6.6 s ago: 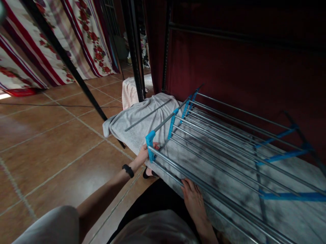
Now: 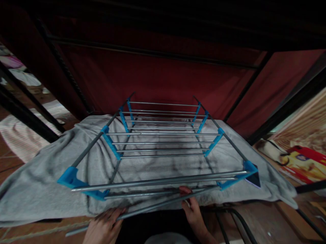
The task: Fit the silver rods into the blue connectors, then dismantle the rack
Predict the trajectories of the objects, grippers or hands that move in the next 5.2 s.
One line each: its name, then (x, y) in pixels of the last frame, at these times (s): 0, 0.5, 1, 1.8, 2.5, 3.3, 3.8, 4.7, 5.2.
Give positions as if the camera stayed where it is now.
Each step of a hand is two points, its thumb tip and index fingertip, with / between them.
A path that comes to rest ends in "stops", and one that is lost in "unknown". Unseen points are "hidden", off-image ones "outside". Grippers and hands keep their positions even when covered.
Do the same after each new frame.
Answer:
silver rod: (148, 208) (167, 196) (168, 193) (165, 189) (166, 189) (166, 194) (165, 194) (166, 193) (164, 190)
right hand: (183, 201)/(180, 192) (191, 193)/(188, 188) (199, 188)/(196, 188) (200, 186)/(197, 186) (180, 197)/(176, 201) (166, 190)/(161, 188) (162, 197)/(155, 191) (169, 190)/(165, 187) (158, 186)/(155, 185)

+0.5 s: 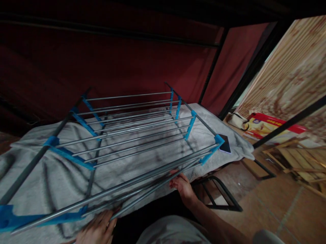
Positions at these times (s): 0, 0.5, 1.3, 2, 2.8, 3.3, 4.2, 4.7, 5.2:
silver rod: (148, 192) (150, 187) (147, 185) (146, 185) (150, 188) (146, 190) (149, 188) (149, 184) (151, 176)
right hand: (174, 179)/(172, 174) (181, 172)/(179, 172) (181, 170)/(179, 170) (163, 187)/(160, 191) (151, 184)/(145, 184) (148, 192)/(139, 189) (155, 182)/(151, 181) (144, 182)/(141, 182) (123, 231)/(113, 232)

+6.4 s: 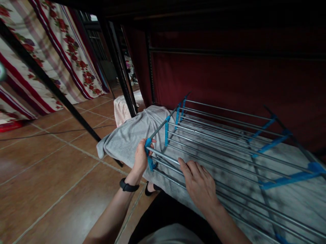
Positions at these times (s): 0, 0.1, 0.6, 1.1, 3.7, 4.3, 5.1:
silver rod: (209, 189) (209, 189) (209, 191) (209, 189) (197, 186) (198, 182) (199, 184)
left hand: (144, 139)/(154, 143) (144, 140)/(154, 142) (147, 139)/(154, 134) (146, 140)/(154, 135) (170, 191)/(178, 184) (177, 180)/(183, 177) (174, 177)/(181, 176)
right hand: (188, 171)/(179, 160) (188, 171)/(179, 160) (189, 172)/(180, 161) (189, 172)/(180, 161) (205, 190)/(206, 192) (206, 189)/(207, 192) (213, 196)/(213, 193)

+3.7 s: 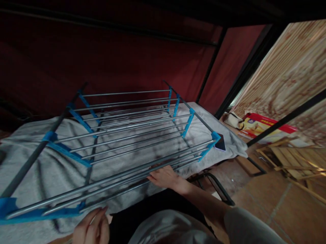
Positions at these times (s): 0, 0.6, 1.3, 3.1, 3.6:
silver rod: (145, 178) (144, 175) (145, 174) (148, 176) (151, 172)
left hand: (110, 218)/(112, 204) (117, 196)/(125, 186) (114, 195)/(124, 185) unknown
right hand: (148, 178)/(152, 176) (148, 176)/(152, 176) (155, 177)/(155, 174) (112, 206)/(106, 199) (82, 215)/(84, 210)

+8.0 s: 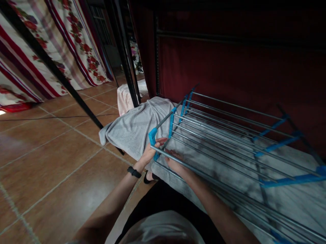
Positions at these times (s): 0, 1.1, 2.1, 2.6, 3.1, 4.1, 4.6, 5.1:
silver rod rack with blue connectors: (216, 149) (215, 148) hidden hidden (218, 141) (217, 152) stops
silver rod: hidden (209, 184) (207, 179) (199, 176) (201, 175) (212, 186) stops
silver rod: (213, 181) (213, 181) hidden hidden (209, 173) (211, 178) (212, 174) (211, 173)
left hand: (160, 143)/(166, 140) (157, 144)/(159, 138) unknown

